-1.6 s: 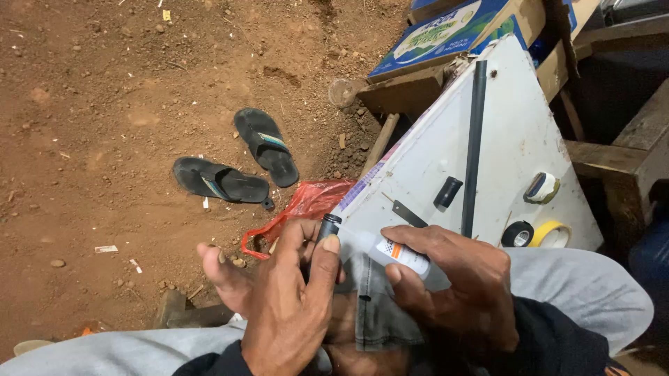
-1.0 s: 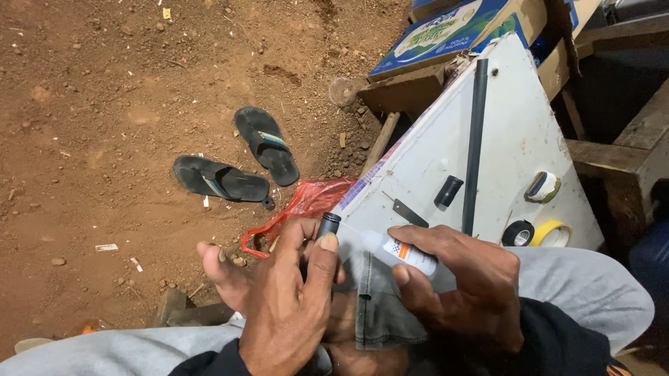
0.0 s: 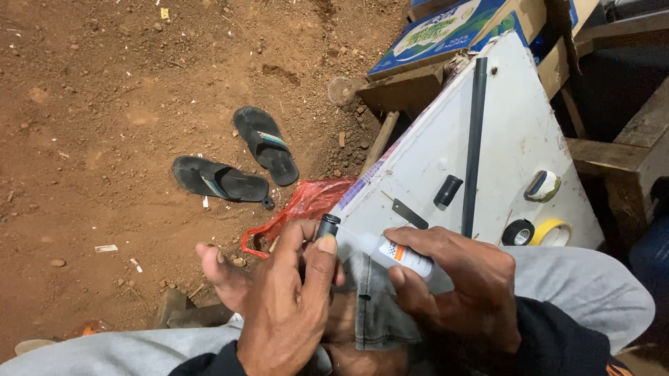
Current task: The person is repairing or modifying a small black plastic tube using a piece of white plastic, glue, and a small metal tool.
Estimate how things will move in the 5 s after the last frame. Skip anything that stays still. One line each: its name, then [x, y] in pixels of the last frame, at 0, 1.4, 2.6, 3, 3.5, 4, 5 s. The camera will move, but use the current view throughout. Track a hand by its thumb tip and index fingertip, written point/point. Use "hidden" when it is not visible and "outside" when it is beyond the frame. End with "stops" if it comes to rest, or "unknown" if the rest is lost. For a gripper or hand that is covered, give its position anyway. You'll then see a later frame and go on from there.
long black tube with ringed end: [321, 242] [321, 241] [322, 247] [312, 292] [309, 321] [308, 320] [266, 344]
small white glue bottle: [396, 254] [401, 255] [477, 196] [517, 182] [482, 195] [449, 206] [520, 117]
left hand: [329, 243]/[330, 239] [330, 243]/[328, 239] [327, 242]/[337, 244] [328, 238]/[341, 241] [330, 243]/[341, 250] [334, 241]/[342, 244] [306, 232]/[306, 239]
right hand: [391, 266]/[398, 229] [398, 267]/[401, 230] [485, 215]/[460, 178] [495, 207]/[494, 157] [458, 218]/[461, 177] [434, 232]/[437, 190] [487, 117]/[513, 106]

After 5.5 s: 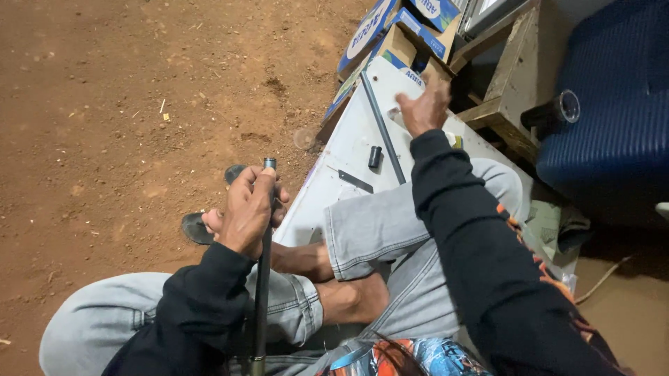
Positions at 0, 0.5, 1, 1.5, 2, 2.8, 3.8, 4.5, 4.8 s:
long black tube with ringed end: [263, 261] [266, 257] [267, 255] [264, 257] [264, 255] [265, 252] [275, 252] [279, 227] [281, 224]
left hand: [271, 170]/[274, 180] [274, 169]/[279, 177] [276, 168]/[279, 176] [273, 169]/[277, 181] [273, 169]/[278, 182] [274, 168]/[279, 181] [283, 171]/[287, 183] [282, 171]/[291, 178] [285, 175]/[294, 180]
right hand: [400, 95]/[422, 78] [371, 138]/[371, 134] [371, 132]/[369, 134] [406, 70]/[406, 71] [420, 93]/[420, 88] [412, 96]/[414, 92] [336, 152]/[331, 133] [316, 184]/[310, 193] [318, 177]/[313, 184]

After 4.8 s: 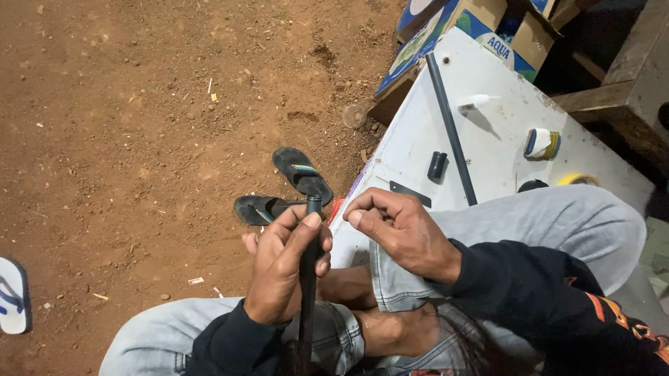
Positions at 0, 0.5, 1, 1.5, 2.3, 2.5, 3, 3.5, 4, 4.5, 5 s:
long black tube with ringed end: [308, 277] [303, 275] [298, 275] [291, 276] [287, 277] [285, 277] [281, 277] [278, 276] [279, 280] [290, 277] [307, 262]
left hand: [313, 217]/[325, 216] [311, 218]/[315, 213] [300, 219]/[312, 223] [284, 213]/[312, 209] [285, 216]/[298, 208] [285, 217]/[293, 206] [279, 218]/[290, 212] [274, 215]/[293, 212] [287, 225]/[288, 218] [284, 225]/[308, 222] [304, 224]/[322, 226]
right hand: [352, 218]/[348, 222] [367, 217]/[360, 218] [371, 212]/[365, 216] [372, 215]/[368, 219] [379, 211]/[375, 216] [379, 212]/[375, 216] [383, 213]/[380, 215] [386, 210]/[383, 213] [375, 210]/[372, 206] [331, 226]/[315, 174] [342, 227]/[331, 221]

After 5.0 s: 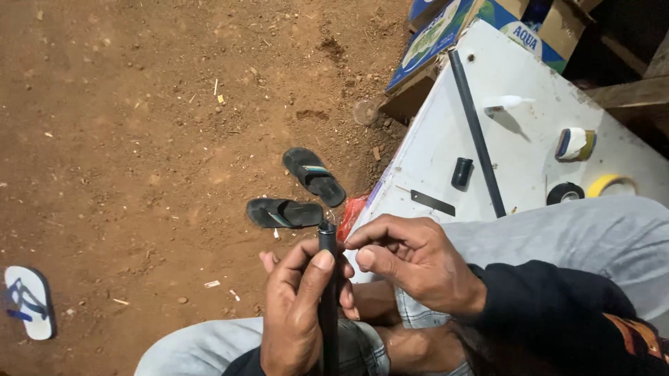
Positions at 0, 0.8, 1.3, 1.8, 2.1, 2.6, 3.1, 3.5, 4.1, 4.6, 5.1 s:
left hand: [324, 254]/[342, 252] [327, 254]/[346, 249] [329, 254]/[348, 254] [329, 255]/[348, 250] [328, 255]/[347, 254] [328, 251]/[348, 254] [335, 256]/[349, 247] [326, 252]/[345, 250] [333, 250]/[355, 252] stops
right hand: [366, 259]/[352, 249] [360, 252]/[350, 236] [357, 256]/[351, 236] [357, 256]/[350, 236] [359, 254]/[351, 236] [357, 252]/[346, 238] [369, 251]/[356, 232] [357, 256]/[347, 241] [353, 255]/[350, 239] stops

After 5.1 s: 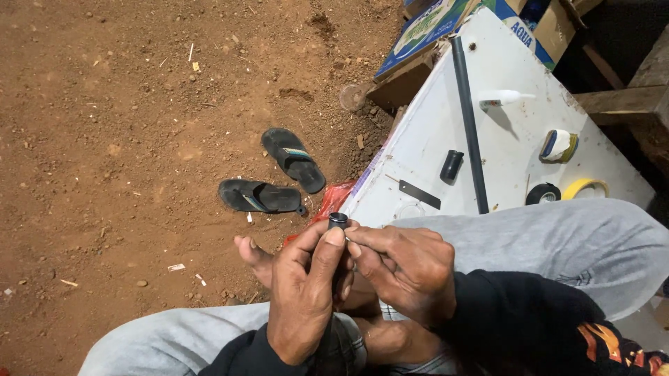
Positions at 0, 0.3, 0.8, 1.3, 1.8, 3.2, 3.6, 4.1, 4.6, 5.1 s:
long black tube with ringed end: [334, 284] [334, 284] [334, 285] [333, 284] [333, 284] [319, 329] [317, 300] [342, 234] [352, 228] [351, 225]
flat dark metal blade: [420, 194] [420, 194] [420, 194] [420, 194] [420, 194] [418, 177] [422, 187] [382, 202] [386, 179] [371, 198]
left hand: [336, 233]/[354, 245] [338, 235]/[351, 249] [337, 234]/[352, 246] [336, 234]/[355, 237] [337, 235]/[350, 230] [332, 241]/[342, 229] [325, 247]/[337, 231] [350, 226]/[355, 216] [360, 221]/[357, 205] [357, 222]/[358, 202]
right hand: [355, 242]/[355, 229] [355, 242]/[356, 228] [355, 244]/[356, 229] [355, 243]/[355, 230] [352, 250]/[354, 238] [424, 182]/[436, 175] [422, 177]/[432, 169] [381, 195]/[374, 141] [392, 193]/[389, 183] [378, 202]/[371, 189]

